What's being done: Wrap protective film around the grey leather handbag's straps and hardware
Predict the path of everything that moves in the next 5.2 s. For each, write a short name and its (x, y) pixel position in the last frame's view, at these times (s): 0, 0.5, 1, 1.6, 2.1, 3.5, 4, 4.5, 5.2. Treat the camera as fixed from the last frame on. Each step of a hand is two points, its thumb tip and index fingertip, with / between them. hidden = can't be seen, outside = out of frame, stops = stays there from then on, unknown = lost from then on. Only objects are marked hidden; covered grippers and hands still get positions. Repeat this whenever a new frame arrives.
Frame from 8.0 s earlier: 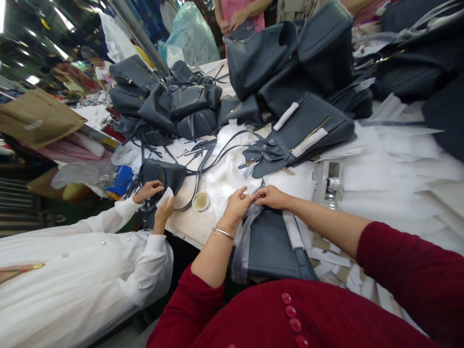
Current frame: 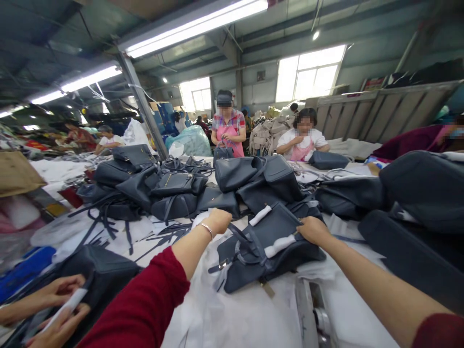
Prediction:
grey leather handbag: (270, 246) (293, 330) hidden outside outside outside outside hidden hidden
left hand: (226, 226)/(228, 223) (202, 152)/(203, 150) (352, 201)/(323, 197) unknown
right hand: (299, 227)/(301, 231) (346, 330)/(351, 337) unknown

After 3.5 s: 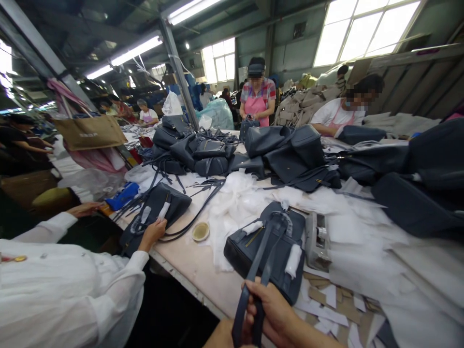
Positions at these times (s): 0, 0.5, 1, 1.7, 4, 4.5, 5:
grey leather handbag: (267, 249) (264, 252) (277, 314) outside hidden outside outside
right hand: (247, 278)/(249, 293) (269, 273)/(261, 271) outside/(281, 334) outside unknown

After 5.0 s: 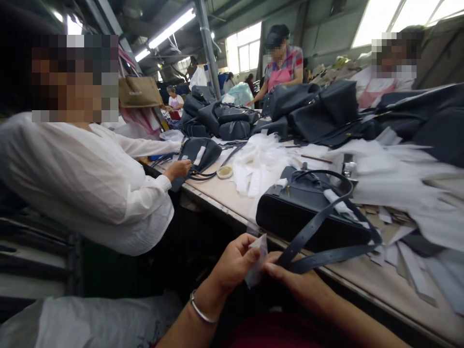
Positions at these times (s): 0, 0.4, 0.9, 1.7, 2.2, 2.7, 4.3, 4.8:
translucent protective film strip: (255, 261) (252, 266) (267, 266) (266, 274) (268, 273) (265, 291) (263, 275) (271, 283)
left hand: (261, 251)/(264, 250) (257, 244)/(258, 254) (272, 259)/(271, 267) (272, 271)/(274, 277) (274, 261)/(275, 268) (277, 264)/(277, 275) (270, 256)/(264, 262) (238, 191)/(243, 189)
right hand: (267, 264)/(263, 273) (276, 262)/(269, 269) (298, 229)/(292, 232) (289, 232)/(284, 236) (279, 244)/(272, 246) (284, 235)/(278, 245) (277, 248)/(272, 261) unknown

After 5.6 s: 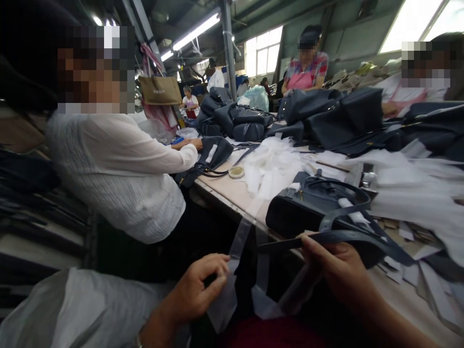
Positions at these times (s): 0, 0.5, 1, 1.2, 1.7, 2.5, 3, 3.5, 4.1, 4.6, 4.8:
grey leather handbag: (319, 215) (319, 214) (318, 212) (318, 211) (316, 211) (318, 213) (323, 211) (327, 213) (326, 209) (325, 218) (336, 219)
translucent protective film strip: (296, 292) (313, 298) (314, 294) (314, 293) (314, 292) (306, 293) (288, 288) (293, 292) (302, 274) (291, 269) (281, 243)
translucent protective film strip: (228, 280) (271, 283) (273, 283) (272, 283) (270, 281) (270, 280) (279, 290) (285, 293) (294, 270) (280, 264) (272, 239)
left hand: (222, 276)/(222, 283) (269, 257)/(267, 266) (270, 261)/(268, 266) (268, 260)/(267, 265) (264, 255)/(263, 259) (273, 257)/(272, 260) (291, 265)/(288, 271) (299, 268)/(297, 275) (303, 258)/(302, 264) (295, 236)/(291, 240) (297, 199)/(290, 205)
right hand: (302, 239)/(300, 248) (321, 247)/(319, 254) (317, 247)/(314, 255) (317, 246)/(315, 254) (317, 246)/(316, 254) (301, 256)/(296, 258) (317, 244)/(296, 245) (316, 256)/(296, 247) (332, 219)/(310, 219) (339, 177)/(322, 182) (313, 169)/(298, 176)

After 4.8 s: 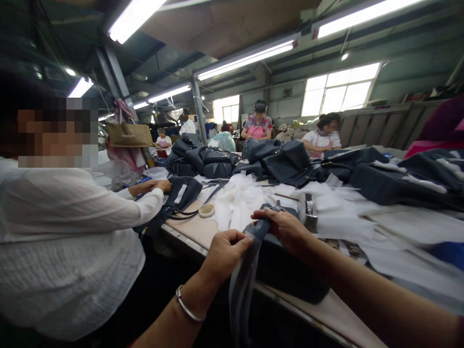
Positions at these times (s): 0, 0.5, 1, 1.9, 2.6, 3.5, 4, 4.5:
grey leather handbag: (286, 253) (280, 242) (276, 216) (280, 225) (279, 231) (279, 234) (280, 234) (281, 228)
translucent protective film strip: (246, 290) (238, 234) (240, 217) (247, 219) (246, 226) (243, 229) (245, 231) (244, 227)
translucent protective film strip: (238, 288) (232, 233) (233, 216) (241, 217) (240, 225) (238, 229) (239, 232) (239, 227)
left hand: (255, 239)/(251, 245) (255, 198)/(246, 201) (258, 189)/(252, 194) (266, 202)/(265, 201) (267, 206)/(266, 210) (267, 207)/(265, 211) (273, 210)/(266, 205) (269, 199)/(261, 198)
right hand: (263, 210)/(254, 217) (278, 205)/(275, 191) (273, 200)/(262, 196) (271, 209)/(264, 210) (273, 208)/(269, 208) (272, 211)/(269, 214) (278, 210)/(271, 206) (269, 210)/(265, 208)

